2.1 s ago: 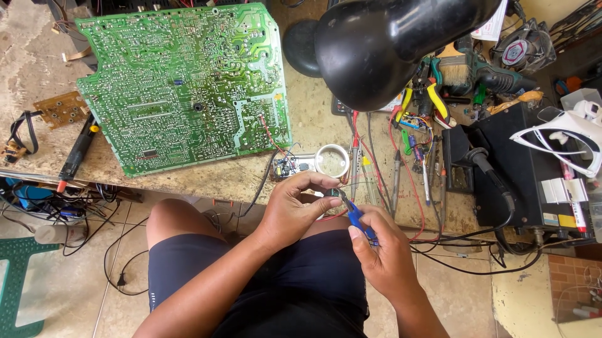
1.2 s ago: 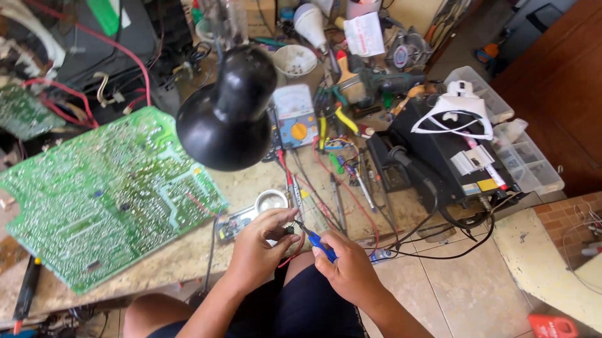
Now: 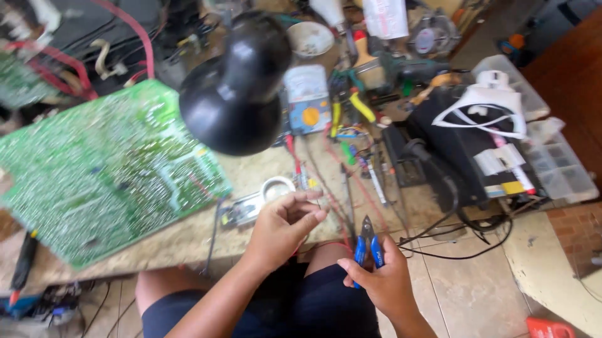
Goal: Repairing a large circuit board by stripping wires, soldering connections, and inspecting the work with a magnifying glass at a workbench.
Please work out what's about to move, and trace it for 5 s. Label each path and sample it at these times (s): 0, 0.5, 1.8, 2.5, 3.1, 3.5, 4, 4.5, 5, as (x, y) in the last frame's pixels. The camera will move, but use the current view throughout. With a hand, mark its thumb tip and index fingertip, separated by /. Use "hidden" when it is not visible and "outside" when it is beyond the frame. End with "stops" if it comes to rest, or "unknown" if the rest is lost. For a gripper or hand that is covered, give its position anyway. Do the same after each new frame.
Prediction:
blue-handled wire cutters: (368, 246) (270, 277) (232, 288) (325, 191) (306, 202) (306, 202) (329, 194) (331, 192) (332, 212)
thin bare wire lead: (318, 204) hidden (232, 276) (236, 275) (239, 273) hidden hidden hidden hidden
left hand: (323, 215)/(322, 196) (238, 266)/(240, 262) (230, 281)/(233, 282) (227, 263)/(230, 258) (230, 259)/(229, 257) (221, 261)/(219, 262) (228, 263)/(217, 270) (232, 266)/(228, 272) (215, 265)/(214, 268)
right hand: (343, 261)/(360, 247) (282, 276)/(284, 247) (263, 282)/(274, 283) (330, 199)/(340, 192) (237, 295)/(238, 277) (249, 277)/(251, 275) (333, 196)/(351, 192) (344, 191)/(347, 185) (347, 218)/(340, 194)

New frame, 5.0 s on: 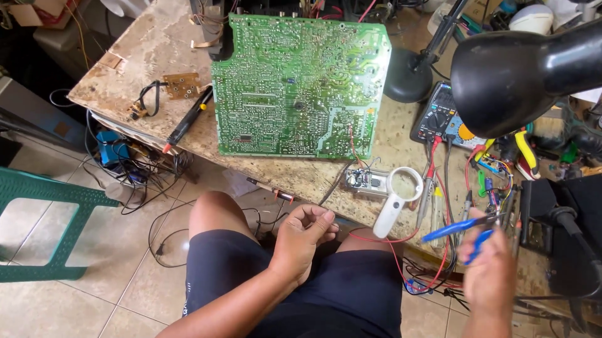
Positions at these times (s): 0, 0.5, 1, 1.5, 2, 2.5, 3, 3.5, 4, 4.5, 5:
blue-handled wire cutters: (468, 231) (352, 279) (333, 264) (322, 254) (348, 239) (368, 227) (347, 236) (343, 236) (338, 246) stops
thin bare wire lead: hidden hidden hidden (308, 238) (314, 233) (320, 228) (327, 222) (327, 224) (323, 231) (316, 236) (318, 235)
left hand: (331, 215)/(327, 217) (315, 212)/(309, 215) (292, 224)/(287, 228) (303, 229)/(295, 230) (315, 237)/(314, 217) (322, 229)/(321, 226) (322, 223)/(324, 223) (324, 226)/(324, 223) (319, 235)/(322, 232) (311, 238)/(313, 235) (314, 237)/(316, 235)
right hand: (473, 244)/(472, 219) (333, 280)/(332, 261) (308, 269)/(310, 251) (324, 249)/(315, 237) (328, 234)/(330, 235) (348, 221)/(347, 225) (329, 241)/(353, 243) (332, 244)/(352, 247) (326, 250)/(346, 255) (318, 251)/(338, 259) (323, 251)/(347, 262)

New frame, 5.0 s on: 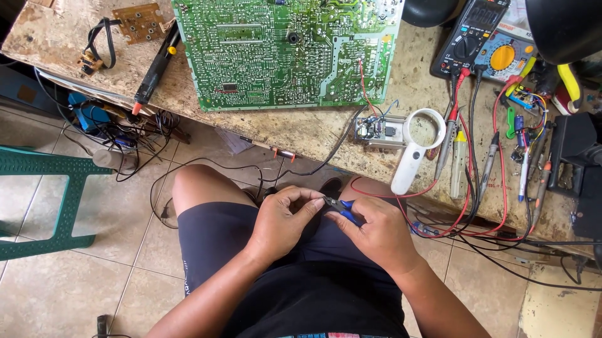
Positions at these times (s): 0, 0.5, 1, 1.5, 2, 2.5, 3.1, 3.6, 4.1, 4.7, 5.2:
blue-handled wire cutters: (342, 208) (542, 176) (490, 159) stops
thin bare wire lead: (325, 197) (298, 189) (253, 176) hidden hidden hidden hidden hidden hidden hidden hidden
left hand: (320, 200)/(322, 197) (291, 197)/(293, 194) (256, 189)/(259, 187) (217, 214)/(220, 215) (193, 252)/(193, 248) (363, 189)/(365, 192) (448, 135)/(445, 130) (437, 139)/(432, 135) (429, 136)/(424, 132) (424, 128)/(419, 129) (430, 127)/(423, 124)
right hand: (331, 213)/(357, 223) (527, 169)/(521, 189) (365, 217)/(354, 217) (262, 179)/(261, 177) (236, 206)/(238, 203) (425, 137)/(414, 124) (436, 129)/(435, 121) (437, 140)/(443, 125) (440, 149)/(450, 131) (436, 131)/(433, 128) (441, 160)/(459, 135)

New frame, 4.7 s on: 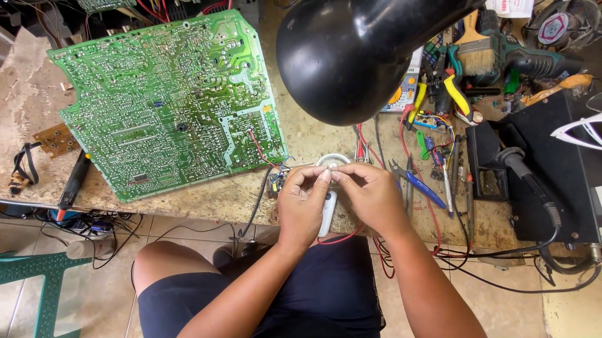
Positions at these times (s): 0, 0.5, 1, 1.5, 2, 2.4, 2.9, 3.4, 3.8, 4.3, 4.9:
black soldering iron: (529, 179) (529, 179) (529, 179) (529, 179) (529, 179) (541, 197) (466, 227) (413, 212) (404, 209) (397, 208) (396, 207)
thin bare wire lead: hidden hidden (328, 178) (331, 205) (328, 186) (327, 179) (330, 177) (322, 168) stops
left hand: (326, 172)/(324, 172) (327, 171)/(326, 167) (324, 184)/(327, 178) (323, 197)/(319, 191) (313, 193)/(310, 193) (319, 189)/(312, 188) (319, 186)/(312, 186) (313, 181)/(305, 182) stops
right hand: (336, 173)/(332, 170) (343, 200)/(352, 174) (358, 201)/(354, 191) (339, 212)/(340, 208) (516, 192)/(525, 191) (566, 226)/(564, 219) (481, 249)/(489, 238) (421, 225)/(425, 212) (410, 221)/(414, 207) (403, 220)/(407, 206) (402, 219)/(406, 204)

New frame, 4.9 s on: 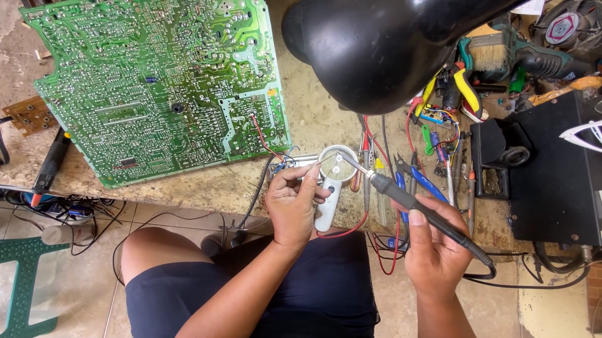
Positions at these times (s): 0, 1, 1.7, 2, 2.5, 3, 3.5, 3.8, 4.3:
black soldering iron: (412, 204) (408, 209) (406, 210) (407, 209) (439, 212) (578, 268) (559, 235) (575, 235) (582, 237)
thin bare wire lead: (326, 159) (326, 160) (326, 160) (327, 161) (328, 163) (320, 172) (331, 179) (332, 182) hidden
left hand: (316, 169)/(310, 173) (315, 170)/(310, 171) (316, 171)/(310, 173) (317, 172)/(309, 173) (315, 173)/(306, 174) (309, 179)/(303, 177) (327, 185)/(324, 182) (328, 190)/(324, 180) (325, 195)/(325, 179)
right hand: (413, 215)/(418, 200) (409, 221)/(418, 206) (408, 221)/(417, 206) (409, 221)/(418, 206) (442, 229)/(455, 216) (560, 268)/(569, 262) (561, 248)/(570, 242) (578, 248)/(587, 241) (584, 247)/(595, 240)

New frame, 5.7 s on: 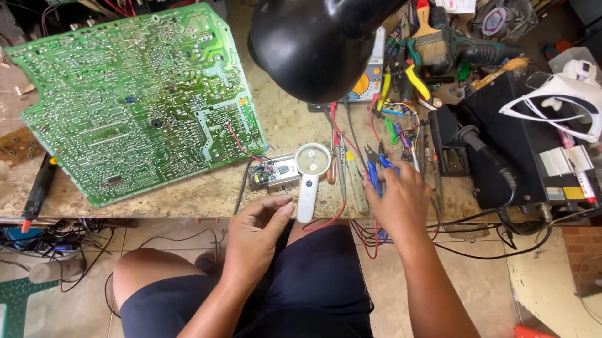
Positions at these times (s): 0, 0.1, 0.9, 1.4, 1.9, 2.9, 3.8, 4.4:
blue-handled wire cutters: (378, 167) (380, 167) (334, 219) (332, 224) (503, 171) (403, 169) stops
black soldering iron: (487, 155) (487, 155) (487, 155) (487, 155) (487, 155) (486, 153) (391, 197) (385, 195)
thin bare wire lead: hidden hidden (306, 206) (305, 211) (290, 229) (305, 159) (311, 160) (312, 162)
left hand: (290, 208)/(292, 199) (291, 208)/(294, 197) (300, 214)/(304, 208) (302, 218)/(303, 213) (286, 227)/(289, 226) (301, 165)/(301, 157) (307, 168)/(307, 159) (309, 168)/(309, 162)
right hand: (367, 183)/(380, 177) (370, 181)/(381, 177) (330, 235)/(342, 231) (328, 236)/(340, 235) (502, 173)/(477, 192) (487, 148)/(486, 142) (392, 204)/(396, 190) (384, 201)/(389, 187)

